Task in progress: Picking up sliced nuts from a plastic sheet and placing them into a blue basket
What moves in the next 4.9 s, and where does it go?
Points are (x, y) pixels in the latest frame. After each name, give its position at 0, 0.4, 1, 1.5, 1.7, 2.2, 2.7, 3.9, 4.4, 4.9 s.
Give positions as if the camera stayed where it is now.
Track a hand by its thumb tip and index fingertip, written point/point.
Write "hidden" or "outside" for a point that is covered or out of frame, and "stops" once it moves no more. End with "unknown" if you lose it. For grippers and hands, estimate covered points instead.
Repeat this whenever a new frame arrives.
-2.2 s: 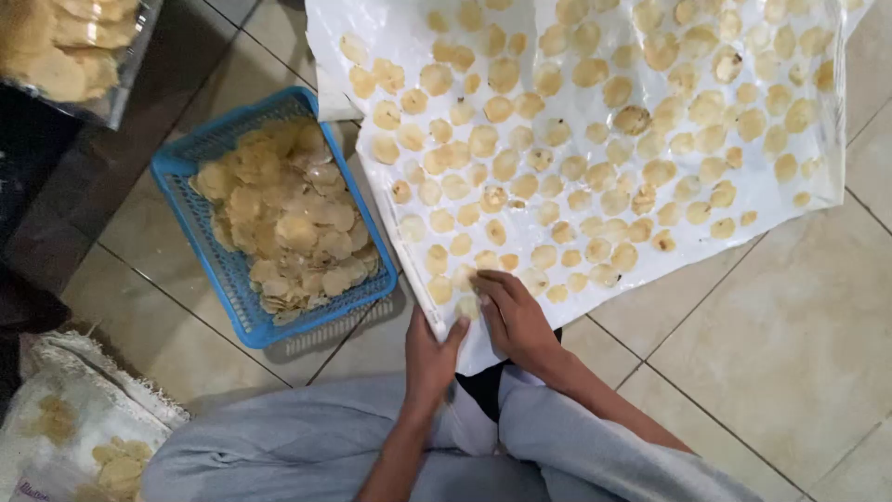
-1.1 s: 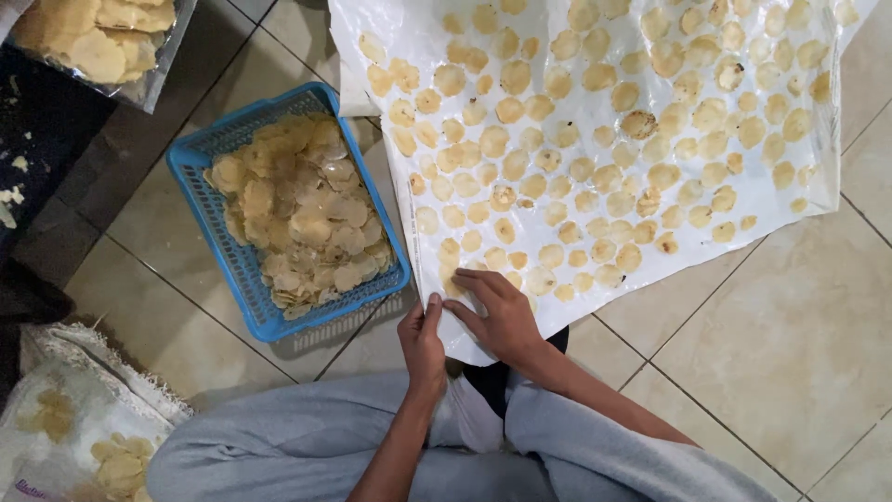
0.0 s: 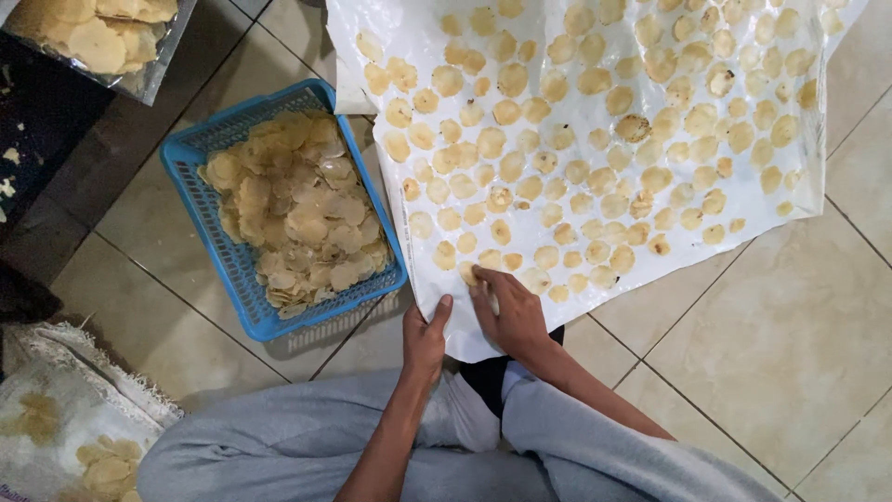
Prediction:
white plastic sheet: (585, 139) (588, 139) (589, 135) (586, 137) (588, 137) (588, 135) (587, 135) (585, 136) (587, 133) (595, 108)
small stack of yellow nut slices: (471, 275) (472, 269) (450, 252) (447, 250) (472, 237) (471, 240) (469, 239) (496, 245) (505, 235) (496, 224)
left hand: (450, 293)/(456, 292) (449, 292)/(454, 282) (435, 276)/(441, 268) (432, 275)/(436, 269) (431, 276)/(436, 272) (451, 276)/(442, 267) (450, 276)/(446, 267) (454, 263)/(457, 261) stops
right hand: (472, 288)/(475, 274) (476, 280)/(472, 271) (453, 270)/(452, 252) (454, 262)/(448, 256) (484, 243)/(482, 234) (470, 252)/(474, 235) (469, 253)/(469, 244) (491, 266)/(498, 247) (514, 244)/(515, 238) (494, 242)/(498, 225)

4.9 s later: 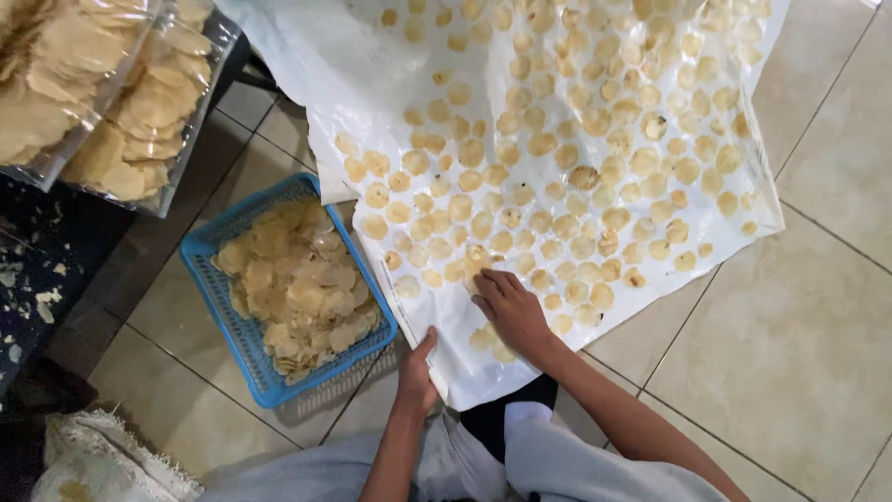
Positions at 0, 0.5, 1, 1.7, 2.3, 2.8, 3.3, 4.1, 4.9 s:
white plastic sheet: (544, 170) (542, 169) (540, 171) (539, 171) (539, 181) (540, 183) (540, 184) (545, 185) (539, 191)
small stack of yellow nut slices: (475, 280) (474, 270) (473, 278) (478, 279) (488, 316) (485, 328) (522, 294) (506, 292) (503, 337)
left hand: (439, 320)/(443, 320) (435, 327)/(435, 312) (433, 324)/(435, 323) (434, 326)/(435, 325) (469, 352)/(456, 335) (469, 345)/(462, 333) (461, 346)/(453, 335) (457, 348)/(460, 333) (483, 350)/(476, 335)
right hand: (476, 297)/(477, 281) (483, 291)/(476, 282) (471, 298)/(474, 276) (484, 292)/(487, 284) (493, 332)/(489, 317) (479, 342)/(483, 324) (532, 298)/(523, 286) (513, 302)/(512, 288) (504, 352)/(502, 330)

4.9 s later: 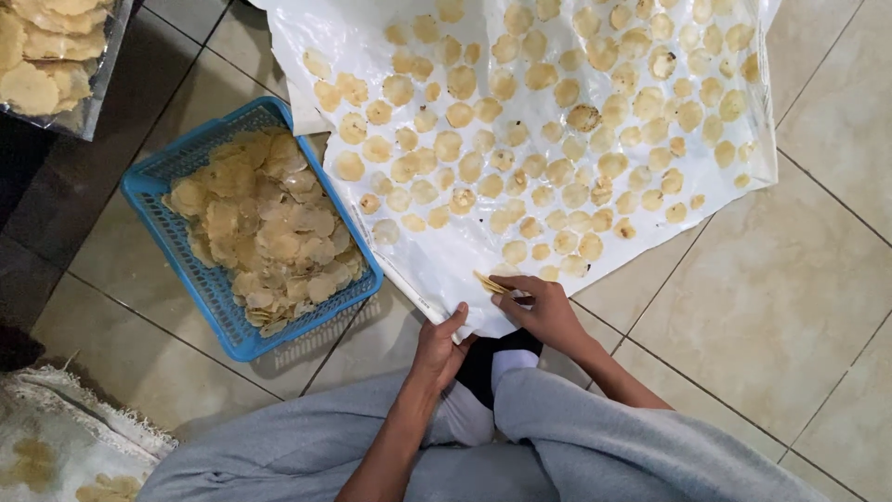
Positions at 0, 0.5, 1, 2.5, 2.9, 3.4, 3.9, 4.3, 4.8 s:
white plastic sheet: (537, 128) (536, 127) (535, 128) (537, 108) (532, 115) stops
small stack of yellow nut slices: (492, 284) (507, 262) (498, 266) (324, 246) hidden hidden hidden hidden hidden
small bunch of yellow nut slices: hidden hidden hidden hidden hidden (508, 220) (534, 281) (541, 272) (492, 251)
left hand: (471, 298)/(463, 283) (462, 308)/(453, 293) (459, 308)/(469, 281) (454, 304)/(449, 304) (431, 296)/(434, 298) (408, 287)/(408, 280) (410, 270)/(413, 262) (432, 271)/(424, 253) (403, 218)/(358, 205)
right hand: (492, 301)/(491, 278) (519, 271)/(511, 251) (511, 283)/(505, 260) (351, 261)/(338, 229) (508, 224)/(504, 210) (507, 234)/(504, 219) (542, 306)/(526, 272) (538, 287)/(534, 270) (492, 254)/(478, 238)

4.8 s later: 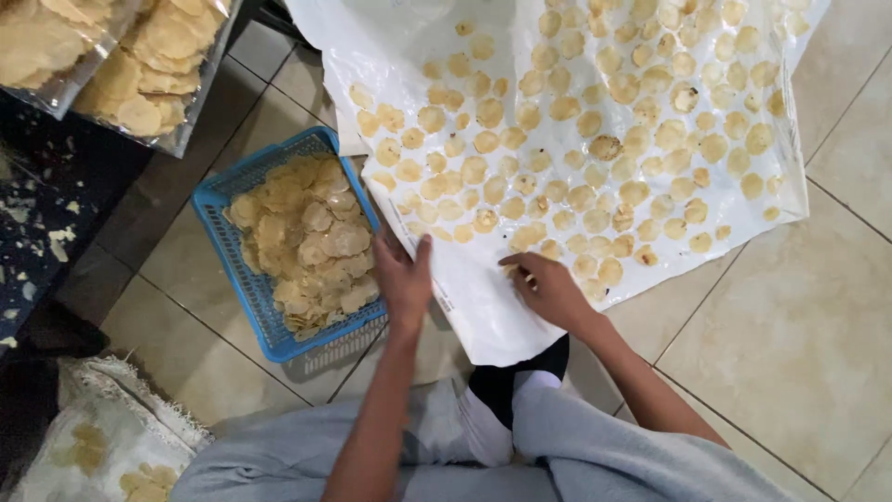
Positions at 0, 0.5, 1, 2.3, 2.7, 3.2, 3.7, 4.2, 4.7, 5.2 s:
white plastic sheet: (562, 148) (567, 130) stops
small bunch of yellow nut slices: (516, 273) (467, 214) (426, 241) (428, 202) (429, 201) (425, 197) (433, 194) (440, 195) (418, 167) (442, 220)
left hand: (432, 237)/(391, 224) (387, 229)/(385, 223) (392, 215)/(386, 228) (392, 227)/(373, 241) (394, 229)/(374, 239) (393, 229)/(371, 240) (392, 230)/(370, 240) (392, 230)/(369, 242) (391, 232)/(369, 242) (403, 222)/(406, 214)
right hand: (515, 276)/(503, 260) (467, 227)/(460, 203) (413, 257)/(420, 233) (419, 209)/(421, 191) (422, 212)/(425, 189) (423, 205)/(416, 190) (429, 196)/(426, 188) (433, 205)/(432, 187) (422, 170)/(420, 164) (432, 228)/(436, 212)

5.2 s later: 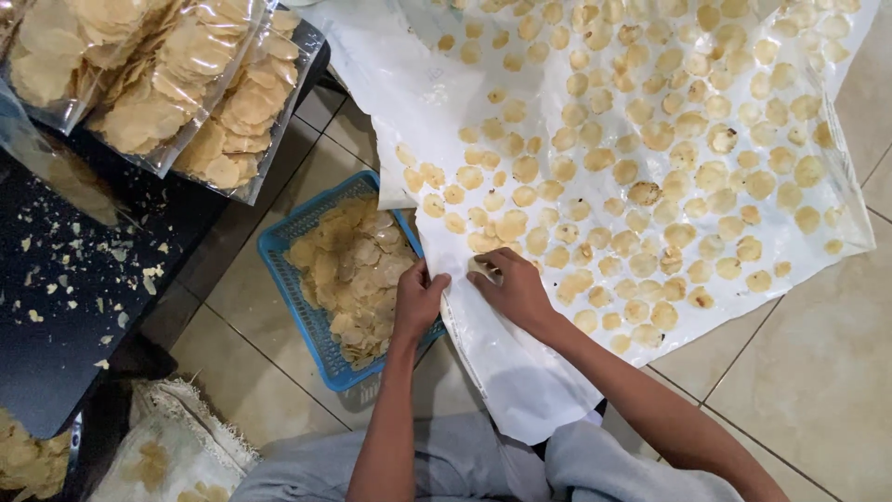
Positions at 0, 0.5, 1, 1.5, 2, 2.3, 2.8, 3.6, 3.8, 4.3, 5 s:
small bunch of yellow nut slices: (484, 269) (516, 261) (481, 247) (479, 247) (504, 229) (525, 233) (494, 234) (495, 233) (493, 233) (490, 234) (494, 222)
right hand: (474, 278)/(477, 261) (507, 258)/(509, 255) (476, 253)/(480, 239) (475, 251)/(486, 254) (512, 236)/(516, 233) (526, 239)/(529, 232) (496, 237)/(495, 237) (490, 244)/(496, 240) (489, 243)/(496, 244) (492, 238)/(488, 235) (492, 240)/(494, 229)

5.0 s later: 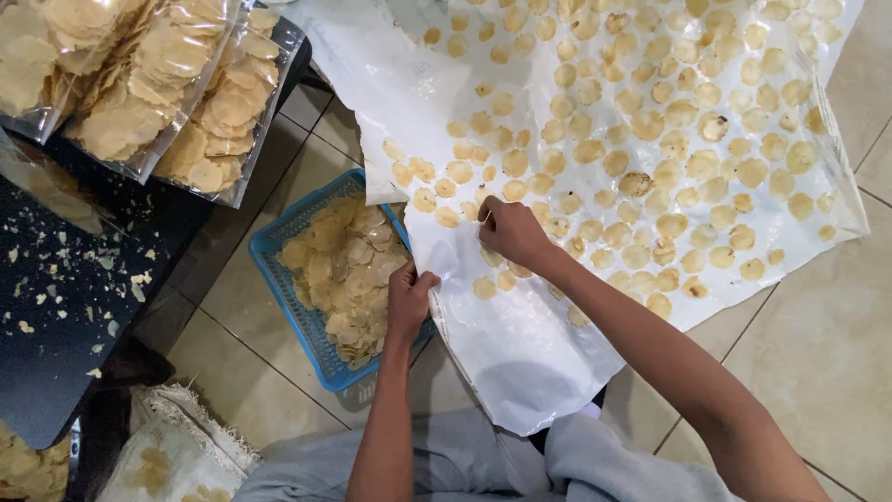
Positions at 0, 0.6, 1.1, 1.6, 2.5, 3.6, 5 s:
small bunch of yellow nut slices: (485, 216) (496, 254) (493, 245) (493, 278) (512, 265) (529, 267) (523, 296)
left hand: (435, 279)/(439, 264) (434, 280)/(440, 266) (434, 278)/(439, 266) (434, 278)/(440, 265) (433, 280)/(437, 269) (433, 278)/(439, 261) (532, 295)/(530, 296)
right hand: (483, 234)/(485, 223) (499, 264)/(486, 251) (494, 250)/(494, 246) (488, 281)/(482, 269) (514, 258)/(513, 254) (528, 264)/(528, 260) (534, 286)/(531, 274)

